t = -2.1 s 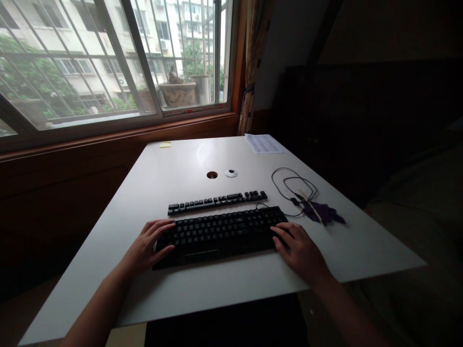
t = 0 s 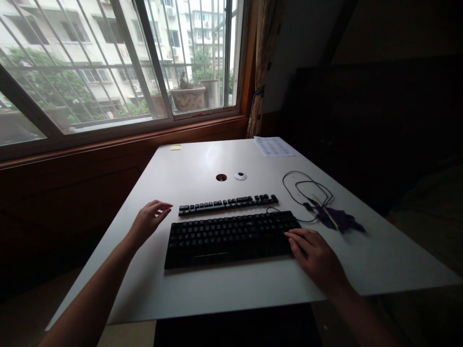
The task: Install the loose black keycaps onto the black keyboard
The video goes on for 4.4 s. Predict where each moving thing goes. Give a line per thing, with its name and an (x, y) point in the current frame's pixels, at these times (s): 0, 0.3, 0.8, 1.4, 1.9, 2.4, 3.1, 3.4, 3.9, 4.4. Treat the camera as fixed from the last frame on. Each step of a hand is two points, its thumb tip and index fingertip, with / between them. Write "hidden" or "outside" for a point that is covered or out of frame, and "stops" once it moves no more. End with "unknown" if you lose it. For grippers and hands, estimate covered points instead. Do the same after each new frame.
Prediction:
wide black keycap: (184, 207) (184, 207) (184, 206) (168, 207) (164, 220) (169, 250) (174, 250) stops
left hand: (172, 210)/(173, 209) (184, 206)/(183, 206) (186, 206)/(184, 206) (168, 211)/(170, 206) (163, 224)/(164, 220) (168, 254)/(171, 249) (167, 256)/(174, 251) (166, 255)/(175, 250) (167, 256)/(176, 250) (164, 251)/(170, 241)

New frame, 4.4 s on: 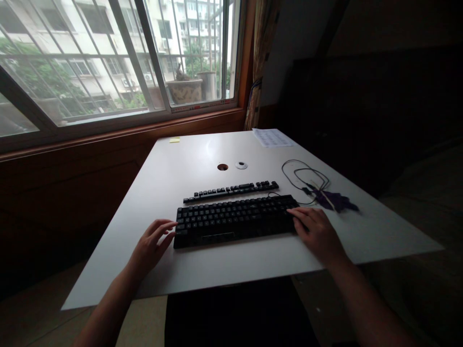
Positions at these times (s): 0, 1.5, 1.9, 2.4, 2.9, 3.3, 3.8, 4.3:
left hand: (172, 234)/(177, 224) (178, 232)/(176, 218) (174, 229)/(175, 219) (173, 228)/(175, 220) (171, 227)/(174, 220) (171, 228)/(174, 221) (168, 228)/(169, 220) (168, 228)/(168, 220)
right hand: (295, 220)/(286, 210) (183, 235)/(183, 208) (183, 235)/(183, 209) (186, 233)/(183, 208) (189, 239)/(182, 238) (186, 240)/(184, 240) (187, 241)/(181, 242) (189, 238)/(183, 241)

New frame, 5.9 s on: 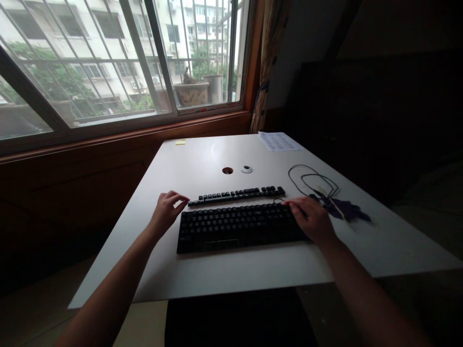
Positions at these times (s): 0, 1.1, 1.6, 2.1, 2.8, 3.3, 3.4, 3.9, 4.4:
small black keycap: (201, 198) (199, 197) (198, 197) (199, 196) (195, 198) (194, 237) stops
left hand: (187, 202)/(189, 202) (197, 198)/(199, 198) (197, 196)/(197, 195) (198, 193)/(197, 194) (197, 198)/(195, 198) (194, 240)/(195, 236) (195, 240)/(195, 237) (192, 242)/(194, 231) (192, 234)/(185, 217)
right hand: (291, 206)/(284, 204) (299, 210)/(292, 209) stops

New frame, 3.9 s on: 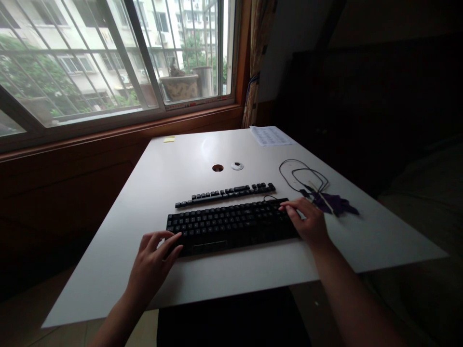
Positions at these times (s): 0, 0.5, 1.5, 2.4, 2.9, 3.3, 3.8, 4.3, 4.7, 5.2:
left hand: (178, 246)/(180, 234) (179, 237)/(171, 220) (178, 238)/(173, 221) (178, 238)/(173, 220) (173, 238)/(171, 222) (170, 239)/(170, 223) (179, 238)/(171, 222) (177, 235)/(173, 220) (186, 208)/(189, 200) (192, 202)/(194, 198)

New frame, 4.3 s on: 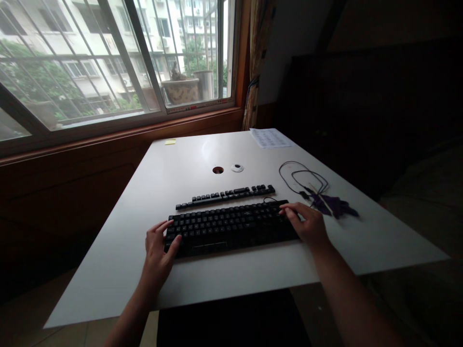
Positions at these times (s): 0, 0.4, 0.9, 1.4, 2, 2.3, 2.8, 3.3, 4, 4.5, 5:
small black keycap: (194, 199) (194, 199) (194, 199) (184, 197) (183, 197) (181, 199) (178, 206) (187, 240) stops
left hand: (177, 237)/(173, 222) (186, 209)/(189, 202) (192, 204)/(194, 200) (182, 200)/(183, 196) (184, 196)/(185, 197) (183, 196)/(183, 197) (180, 204)/(179, 204) (186, 241)/(187, 237) (187, 242)/(188, 238) (186, 244)/(188, 237) (184, 246)/(190, 240)

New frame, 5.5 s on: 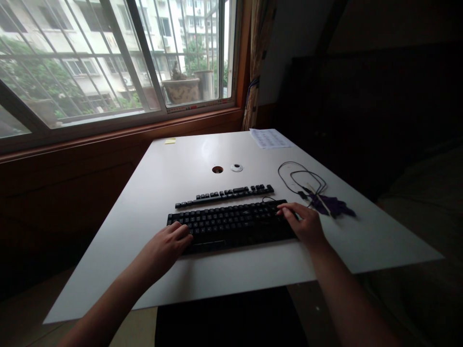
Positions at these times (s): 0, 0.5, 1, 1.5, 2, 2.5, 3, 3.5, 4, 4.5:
thin pale-handled brush: (324, 205) (324, 205) (324, 205) (324, 205) (324, 205) (325, 205) (328, 203) (348, 203) (309, 201) (316, 197)
left hand: (186, 242)/(190, 245) (186, 242)/(189, 248) (184, 242)/(190, 246) (184, 242)/(189, 233) (186, 242)/(187, 239) (185, 237)/(186, 233) (190, 226)/(193, 223) (182, 221)/(185, 217) (177, 222)/(179, 217) (181, 222)/(183, 217)
right hand: (284, 209)/(278, 209) (284, 210)/(278, 209) (284, 210)/(278, 209) (284, 210)/(279, 209) (298, 202)/(292, 200) (325, 205)/(327, 203) (332, 207)/(329, 203) (339, 199)/(335, 195) (308, 202)/(303, 199) (330, 218)/(328, 217)

